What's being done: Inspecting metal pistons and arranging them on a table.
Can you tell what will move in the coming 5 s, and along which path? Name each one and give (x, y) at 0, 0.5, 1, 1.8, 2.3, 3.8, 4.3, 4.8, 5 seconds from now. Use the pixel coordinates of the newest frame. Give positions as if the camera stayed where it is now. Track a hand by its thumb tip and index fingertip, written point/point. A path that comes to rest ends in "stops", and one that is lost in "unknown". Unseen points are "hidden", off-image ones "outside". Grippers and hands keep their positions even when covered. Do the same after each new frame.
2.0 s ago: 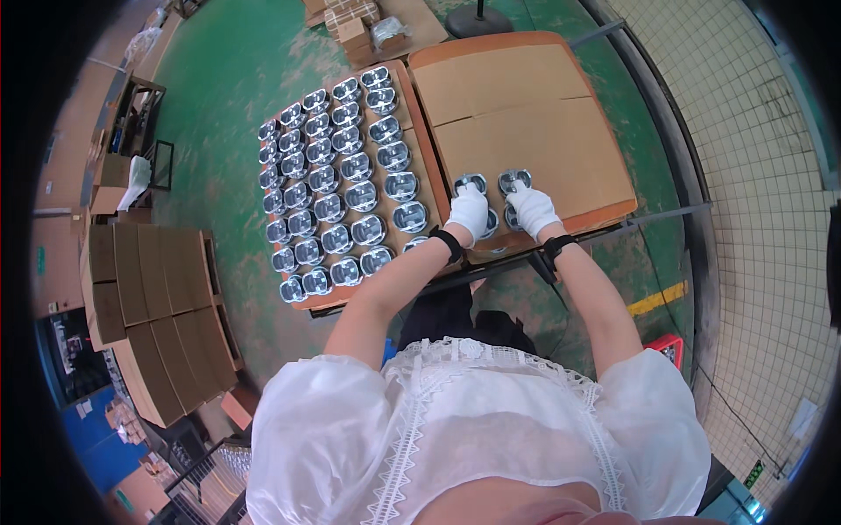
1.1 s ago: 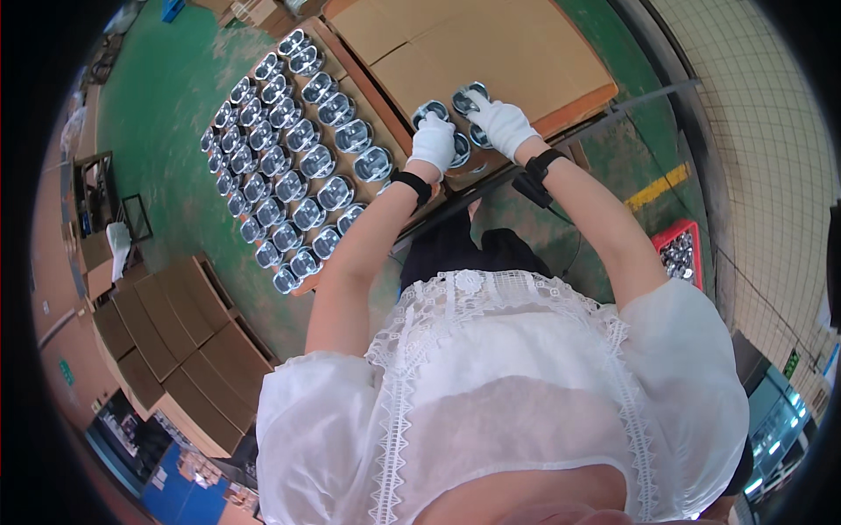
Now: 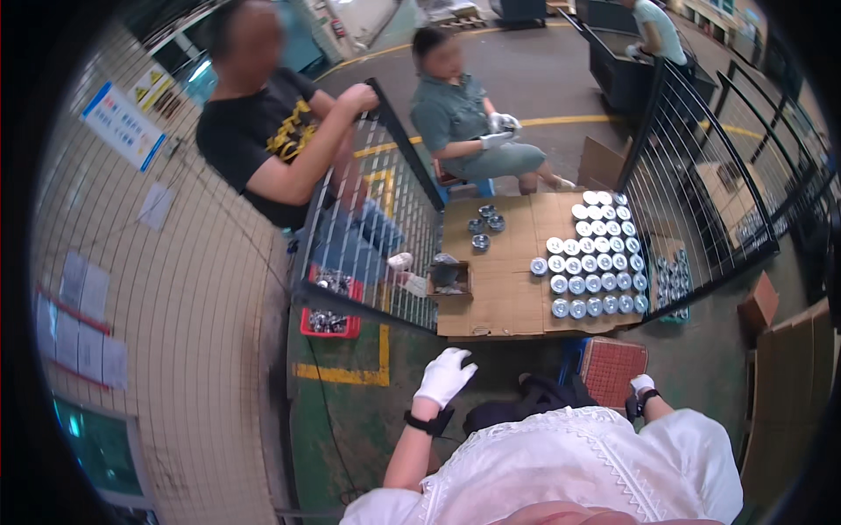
pair of metal pistons: (478, 235) (478, 235) (477, 240) (509, 274) (512, 284) outside stops
pair of metal pistons: (491, 217) (491, 217) (491, 217) (492, 219) (485, 250) outside outside outside outside
left hand: (472, 367)/(465, 354) (479, 287)/(475, 283) (480, 243)/(476, 239) (495, 225)/(493, 218) (491, 254)/(488, 254) outside outside outside outside
right hand: (632, 388)/(630, 386) (594, 467)/(596, 464) (570, 475)/(577, 470) (506, 290)/(505, 283) (504, 294)/(506, 295) outside stops

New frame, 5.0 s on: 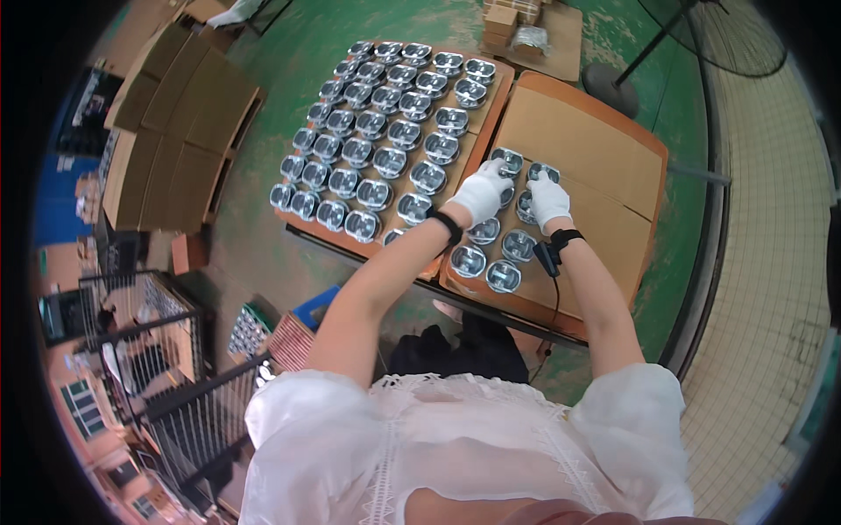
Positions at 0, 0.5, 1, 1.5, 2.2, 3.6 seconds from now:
pair of metal pistons: (537, 192) (538, 193) (540, 190) (540, 190) (540, 194) (523, 209)
left hand: (496, 195)/(508, 182) (356, 409)/(357, 409) (381, 411)/(380, 410) (392, 418)/(392, 418) (372, 400)/(371, 398) unknown
right hand: (531, 194)/(530, 189) (533, 194)/(529, 181) (510, 174)/(501, 160) (513, 173)/(504, 160) (544, 197)/(538, 184) (499, 194)/(513, 172)

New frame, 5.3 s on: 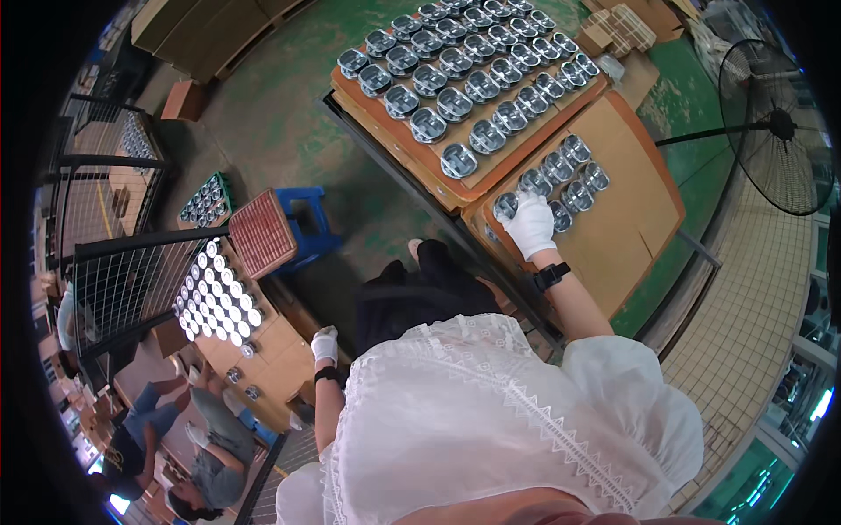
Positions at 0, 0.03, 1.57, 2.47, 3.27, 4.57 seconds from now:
left hand: (334, 327)/(333, 327) (333, 326)/(332, 326) (333, 321)/(333, 319) (351, 340)/(354, 340) (345, 385)/(345, 383) (366, 300)/(369, 298)
right hand: (501, 213)/(519, 196) (502, 214)/(520, 197) (530, 236)/(546, 221) (424, 211)/(421, 200) (327, 253)/(331, 245) (244, 329)/(244, 326)

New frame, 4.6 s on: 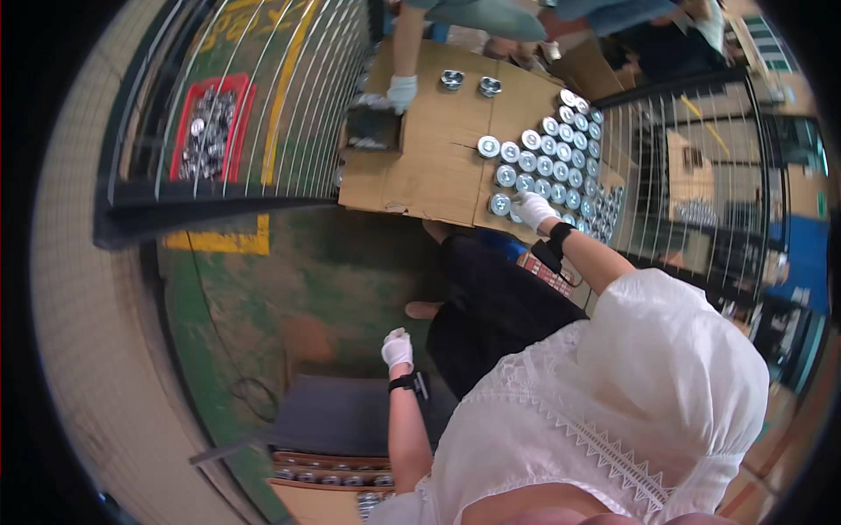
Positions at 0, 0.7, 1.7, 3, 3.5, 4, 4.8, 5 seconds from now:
shiny metal piston: (488, 147) (488, 144) (510, 262) (484, 290) (497, 274) (493, 275) (486, 288) (490, 285)
left hand: (404, 332)/(402, 330) (411, 286)/(405, 283) (500, 268)/(487, 258) (504, 294)/(473, 288) (500, 281)/(477, 282) (500, 276)/(490, 279) (495, 282)/(478, 289) (496, 286)/(490, 288)
right hand: (512, 206)/(513, 200) (483, 155)/(489, 130) (515, 277)/(512, 240) (492, 272)/(475, 266) (503, 253)/(486, 257) (477, 258)/(468, 278) (477, 267)/(473, 283) (479, 274)/(471, 284)

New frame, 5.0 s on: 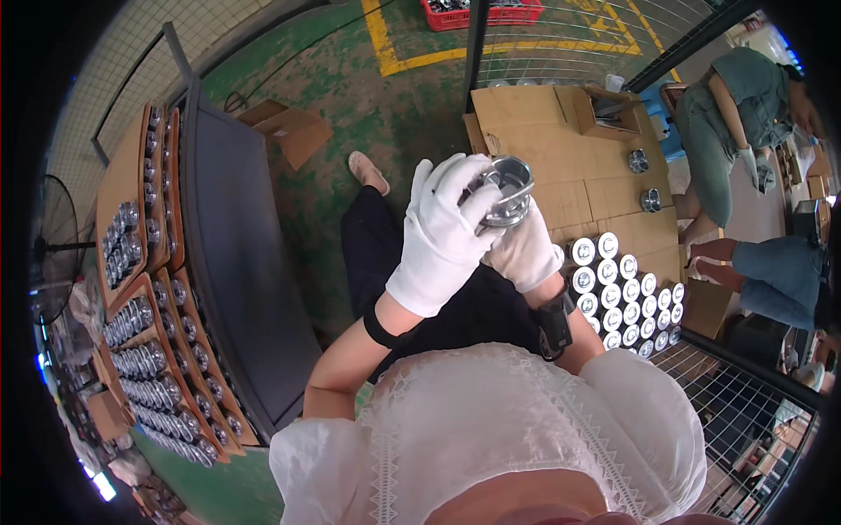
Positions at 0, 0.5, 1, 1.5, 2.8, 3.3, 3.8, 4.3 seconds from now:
shiny metal piston: (501, 192) (496, 190) (486, 193) (504, 189) (524, 186) (559, 217) (537, 219) (549, 220)
left hand: (491, 227)/(495, 195) (486, 224)/(472, 183) (498, 211)/(473, 173) (498, 209)/(476, 177) (473, 193)/(472, 174) (553, 237)/(545, 192) (538, 241)/(526, 195) (546, 237)/(534, 196)
right hand: (494, 199)/(475, 191) (533, 181)/(483, 180) (513, 200)/(512, 176) (548, 186)/(494, 177) (505, 199)/(544, 176) (573, 208)/(539, 187) (577, 191)/(534, 173) (556, 202)/(526, 183)

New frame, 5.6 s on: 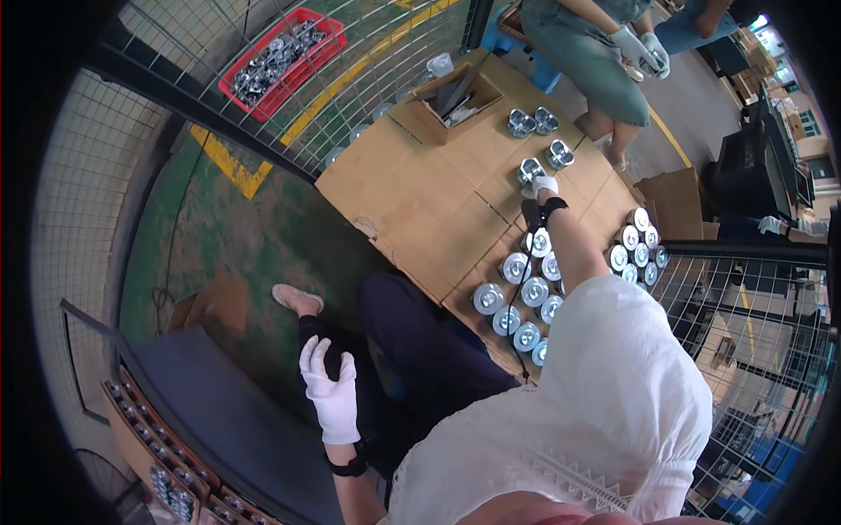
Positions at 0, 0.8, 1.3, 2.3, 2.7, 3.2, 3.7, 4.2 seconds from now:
shiny metal piston: (537, 243) (519, 227) (401, 337) (383, 328) (379, 332) (373, 331) (358, 332) (348, 342)
left hand: (346, 356)/(325, 340) (391, 361)/(371, 343) (430, 368)/(387, 348) (398, 347)/(373, 331) (397, 351)/(371, 335) (379, 364)/(368, 327) (353, 369)/(346, 347) (355, 378)/(335, 367)
right hand: (524, 180)/(529, 181) (509, 224)/(522, 209) (416, 315)/(388, 314) (388, 337)/(392, 298) (396, 336)/(392, 300) (431, 338)/(417, 307) (408, 334)/(395, 341) (391, 339)/(374, 342)

